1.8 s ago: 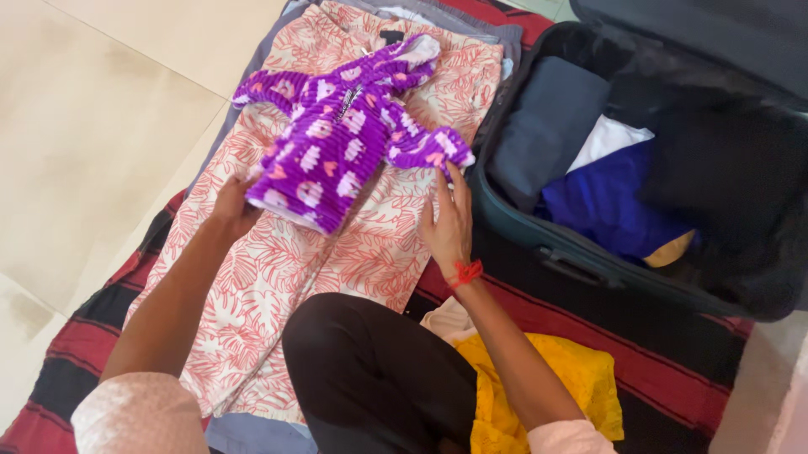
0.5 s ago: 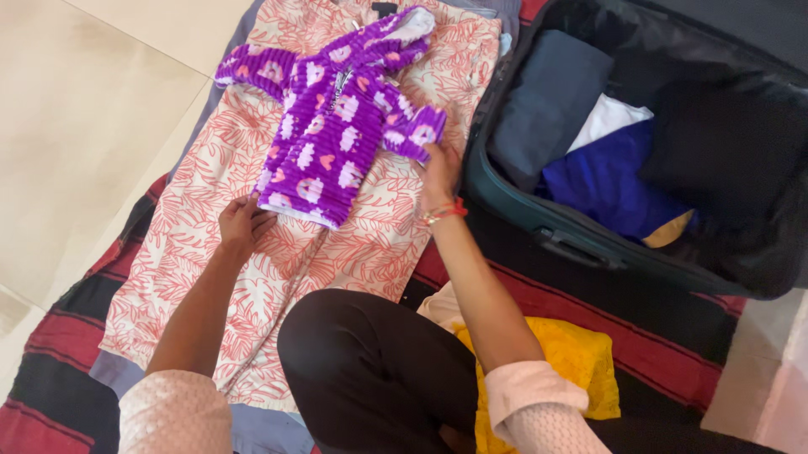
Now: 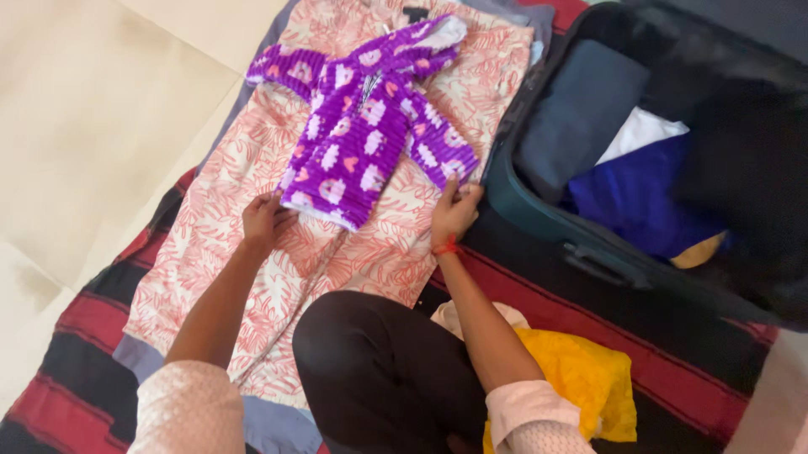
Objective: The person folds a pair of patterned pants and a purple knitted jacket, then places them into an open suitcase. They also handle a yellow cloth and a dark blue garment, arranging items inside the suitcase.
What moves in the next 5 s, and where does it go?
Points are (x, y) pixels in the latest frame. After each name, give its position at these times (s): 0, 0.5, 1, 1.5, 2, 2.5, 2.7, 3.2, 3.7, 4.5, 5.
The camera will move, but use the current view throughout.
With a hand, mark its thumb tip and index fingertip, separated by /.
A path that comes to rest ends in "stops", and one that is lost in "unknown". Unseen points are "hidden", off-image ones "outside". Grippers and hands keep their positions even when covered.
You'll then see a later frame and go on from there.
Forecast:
purple patterned hooded baby jacket: (356, 130) (366, 131) (369, 135) (364, 132) (360, 136) (356, 138) (353, 138) (349, 157) (350, 160) (356, 149) (357, 151)
left hand: (277, 193)/(277, 197) (288, 134)/(266, 127) (308, 69)/(291, 72) (287, 74)/(249, 74) (297, 189)/(292, 192) (282, 194)/(284, 184) (273, 193)/(281, 184) (268, 192)/(270, 203) (333, 185)/(312, 165) (361, 215)/(357, 185) (359, 213)/(357, 186)
right hand: (451, 179)/(459, 191) (441, 189)/(450, 195) (441, 192)/(446, 200) (440, 192)/(446, 201) (437, 195)/(442, 202) (386, 209)/(396, 218) (371, 217)/(378, 224) (375, 236)/(380, 239) (369, 236)/(382, 245) (415, 48)/(436, 52) (384, 36)/(383, 32)

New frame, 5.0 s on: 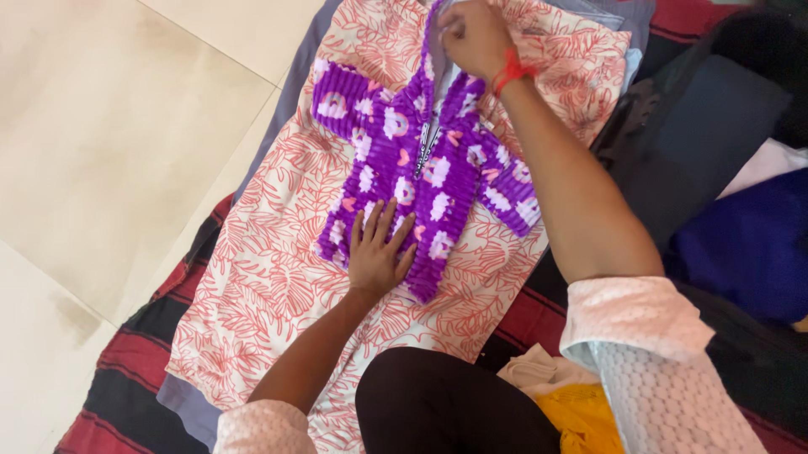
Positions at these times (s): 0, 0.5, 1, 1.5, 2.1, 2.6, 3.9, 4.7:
purple patterned hooded baby jacket: (412, 170) (412, 165) (413, 164) (410, 167) (400, 158) (383, 153) stops
royal blue garment with gold trim: (747, 252) (747, 252) (747, 252) (747, 252) (747, 252) (747, 252) (796, 245) outside
left hand: (414, 244)/(413, 213) (412, 242)/(412, 211) (412, 241)/(411, 211) (410, 240)/(410, 210) (402, 238)/(399, 210) (394, 232)/(384, 198) (736, 244)/(668, 204) (806, 223)/(715, 209)
right hand: (447, 33)/(446, 27) (481, 47)/(496, 39) (423, 81)/(443, 52) (403, 84)/(434, 23) (444, 324)/(447, 279) (784, 367)/outside outside outside

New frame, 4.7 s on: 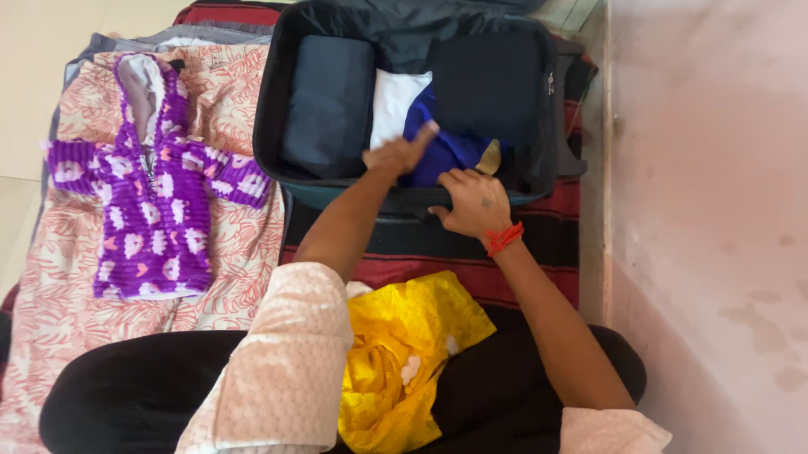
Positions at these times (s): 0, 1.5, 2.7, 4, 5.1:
dark grey-blue trousers: (328, 105) (303, 72) (336, 86) (409, 177) (414, 183)
royal blue garment with gold trim: (442, 145) (422, 119) stops
left hand: (430, 128)/(399, 143) (296, 103)/(278, 103) (320, 131)/(307, 99) (367, 179)/(398, 190) (411, 272)/(413, 205)
right hand: (433, 211)/(442, 185) (433, 207)/(443, 190) (436, 208)/(446, 190) (455, 173)/(438, 150) (398, 226)/(423, 184)

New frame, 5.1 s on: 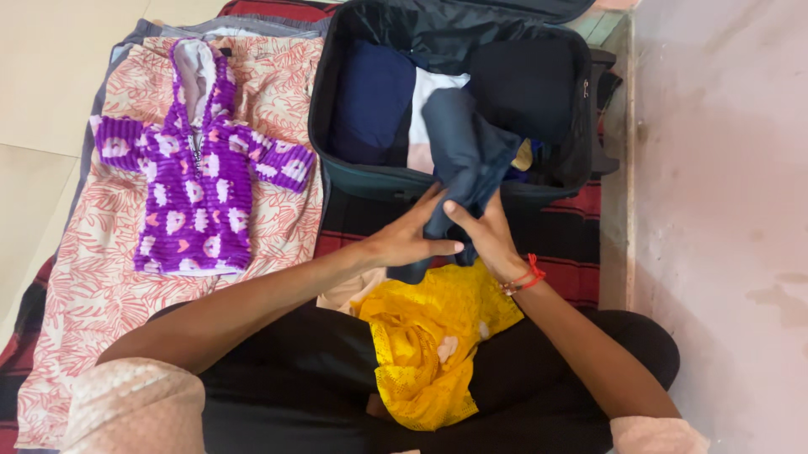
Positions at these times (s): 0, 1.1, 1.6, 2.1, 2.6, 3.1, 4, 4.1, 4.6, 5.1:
left hand: (459, 249)/(462, 186) (406, 172)/(414, 170) (394, 166)/(388, 137) (463, 220)/(450, 163) (447, 183)/(452, 150) (383, 144)/(386, 143) (335, 156)/(343, 138) (339, 172)/(342, 157) (389, 206)/(404, 155) (389, 220)/(408, 192)
right hand: (449, 204)/(470, 167) (494, 184)/(501, 165) (514, 181)/(519, 162) (515, 181)/(545, 157) (508, 184)/(541, 161) (510, 183)/(545, 159) (556, 168)/(567, 153) (568, 168)/(581, 156) (566, 173)/(582, 162) (566, 173)/(582, 163)

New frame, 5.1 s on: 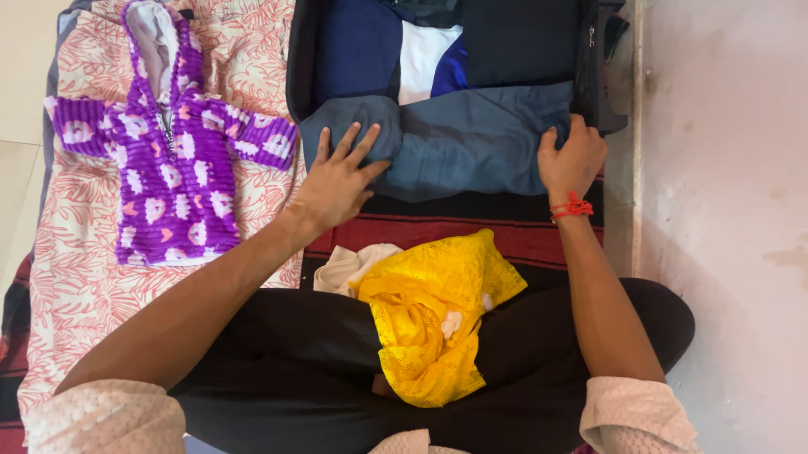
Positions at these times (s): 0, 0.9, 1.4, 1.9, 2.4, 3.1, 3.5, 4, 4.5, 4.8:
dark grey-blue trousers: (444, 139) (435, 138) (414, 142) (418, 141) (439, 133) (448, 139) stops
left hand: (368, 196)/(385, 165) (311, 91)/(307, 69) (223, 90)/(228, 96) (246, 104)/(256, 102) (270, 129)/(263, 107) (331, 146)/(298, 88) (330, 178)/(330, 118) (325, 169)/(333, 119) (332, 168)/(334, 120) (333, 168)/(334, 120)
right hand: (553, 130)/(569, 118) (554, 128)/(569, 116) (554, 129)/(570, 117) (554, 128)/(568, 117) (610, 121)/(629, 109) (581, 120)/(619, 83) (565, 129)/(584, 107) stops

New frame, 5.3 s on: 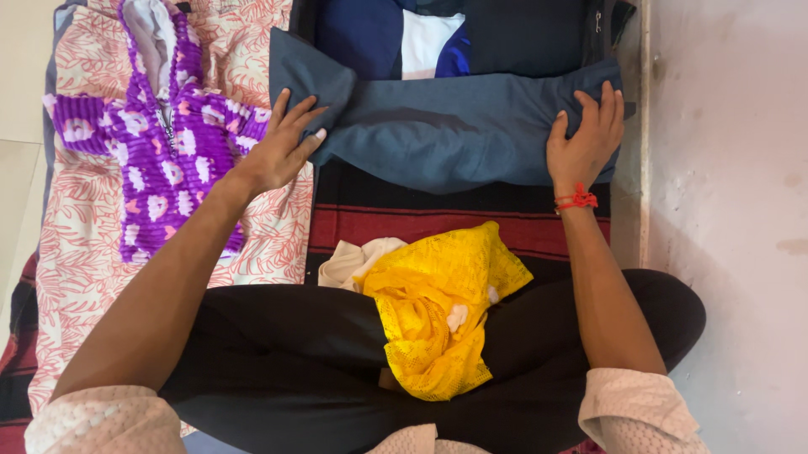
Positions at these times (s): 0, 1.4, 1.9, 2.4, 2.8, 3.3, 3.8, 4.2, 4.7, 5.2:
dark grey-blue trousers: (444, 130) (418, 128) stops
left hand: (322, 138)/(324, 110) (181, 74)/(196, 66) (195, 88)/(180, 71) (212, 124)/(179, 86) (252, 136)/(201, 108) (234, 126)/(224, 111) (238, 129)/(221, 110) (235, 114)/(236, 120) (211, 109)/(215, 109) (204, 103)/(206, 108)

